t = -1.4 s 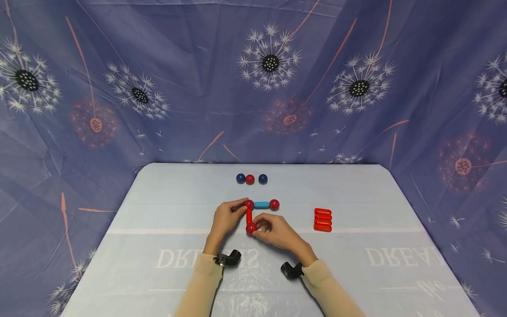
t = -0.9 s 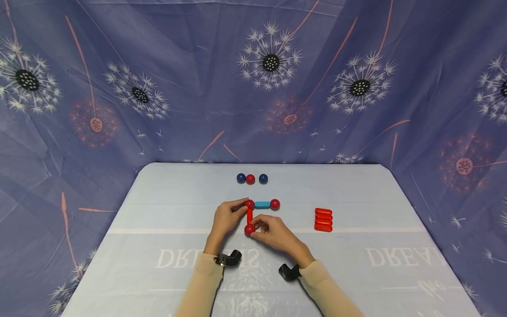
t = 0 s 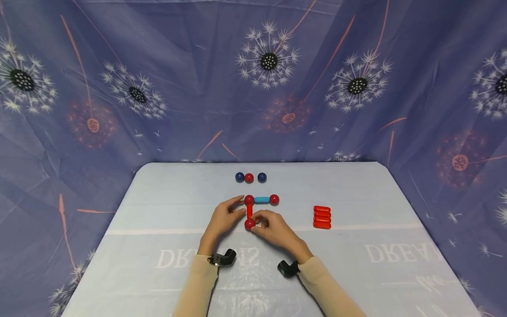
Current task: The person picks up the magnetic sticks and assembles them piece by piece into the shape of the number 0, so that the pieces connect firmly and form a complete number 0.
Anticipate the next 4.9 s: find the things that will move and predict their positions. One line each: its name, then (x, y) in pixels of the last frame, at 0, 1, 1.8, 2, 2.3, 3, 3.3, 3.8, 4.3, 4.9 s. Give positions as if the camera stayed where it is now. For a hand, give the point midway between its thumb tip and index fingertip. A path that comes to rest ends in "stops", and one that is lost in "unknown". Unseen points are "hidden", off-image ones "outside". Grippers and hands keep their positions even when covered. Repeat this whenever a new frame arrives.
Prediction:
magnetic stick and ball assembly: (250, 210) (251, 204) (252, 201) stops
red magnetic stick: (322, 209) (322, 209) (322, 209) (322, 209) (321, 208) (322, 203) (317, 195) (288, 198) (271, 204) (264, 210)
left hand: (245, 205) (250, 218) (251, 215) (251, 214) (250, 213) stops
right hand: (251, 227) (280, 208) (329, 205) (329, 207) (329, 209) (330, 204) (324, 198) (294, 202) (276, 209) (270, 215)

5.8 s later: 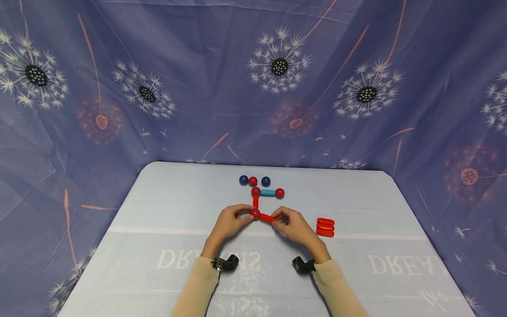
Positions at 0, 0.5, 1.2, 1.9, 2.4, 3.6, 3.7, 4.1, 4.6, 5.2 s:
red magnetic stick: (268, 218) (267, 220) (265, 222) (260, 226) stops
right hand: (273, 223) (273, 224) (270, 228) (263, 232) (259, 236) (258, 238) (258, 237) (258, 237) (259, 225) (262, 215)

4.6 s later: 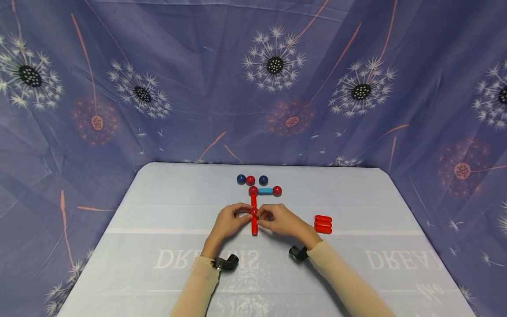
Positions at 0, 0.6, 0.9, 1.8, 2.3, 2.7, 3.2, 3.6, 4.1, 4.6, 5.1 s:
dark blue magnetic ball: (263, 180) (263, 180) (263, 180) (263, 180) (264, 180) (264, 180) (264, 179) (267, 179) (268, 189) (270, 205) (270, 215)
right hand: (257, 223) (260, 213) (260, 206) (263, 177) (265, 178) (264, 178) (265, 178) (267, 178) (270, 190) (270, 205) (272, 216)

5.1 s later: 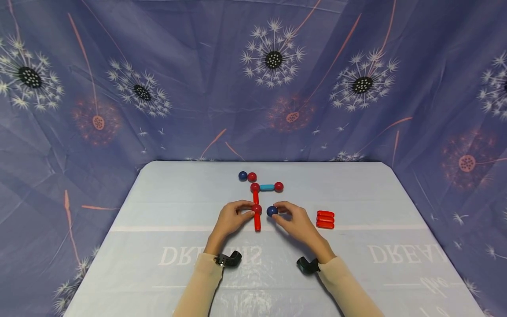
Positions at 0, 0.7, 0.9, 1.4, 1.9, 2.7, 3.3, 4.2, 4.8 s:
dark blue magnetic ball: (272, 211) (263, 221) (261, 223) (261, 234) (259, 238) stops
left hand: (254, 211) (254, 210) (254, 210) (254, 211) (254, 210) (255, 210) (252, 216) (258, 237) (257, 237)
right hand: (274, 213) (264, 223) (262, 226) (261, 237) (259, 241) (260, 238) (273, 233) (322, 212) (333, 211)

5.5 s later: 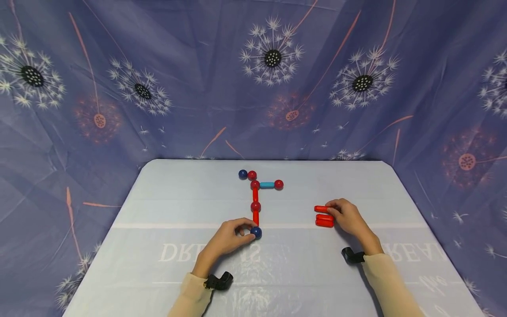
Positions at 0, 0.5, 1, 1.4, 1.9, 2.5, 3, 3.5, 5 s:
red magnetic stick: (322, 209) (306, 206) (283, 223) (278, 230) (270, 233) stops
right hand: (330, 210) (311, 208) (288, 226) (282, 231) (274, 234) (275, 229) (274, 203) (262, 184) (252, 174)

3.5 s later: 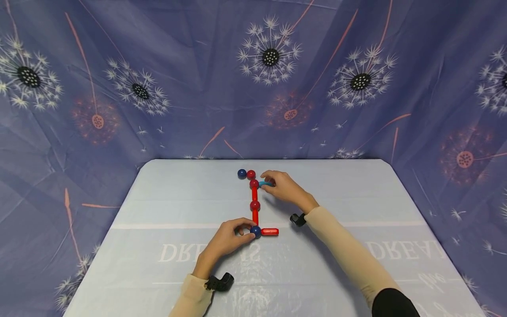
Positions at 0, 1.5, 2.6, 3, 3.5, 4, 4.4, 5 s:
red magnetic stick: (255, 218) (255, 218) (255, 218) (254, 215) (255, 210) stops
dark blue magnetic ball: (256, 232) (255, 232) (254, 231) (254, 228) (255, 223) stops
red magnetic stick: (270, 232) (270, 232) (270, 232) (268, 227) (268, 223) stops
red magnetic ball: (251, 174) (251, 174) (263, 172) (271, 178) (277, 195) (282, 205) (285, 214) (284, 220)
left hand: (255, 234) (255, 234) (253, 232) (253, 229) (254, 225) stops
right hand: (261, 183) (251, 173) (263, 171) (271, 177) (279, 195) (283, 207) (286, 216) (284, 222)

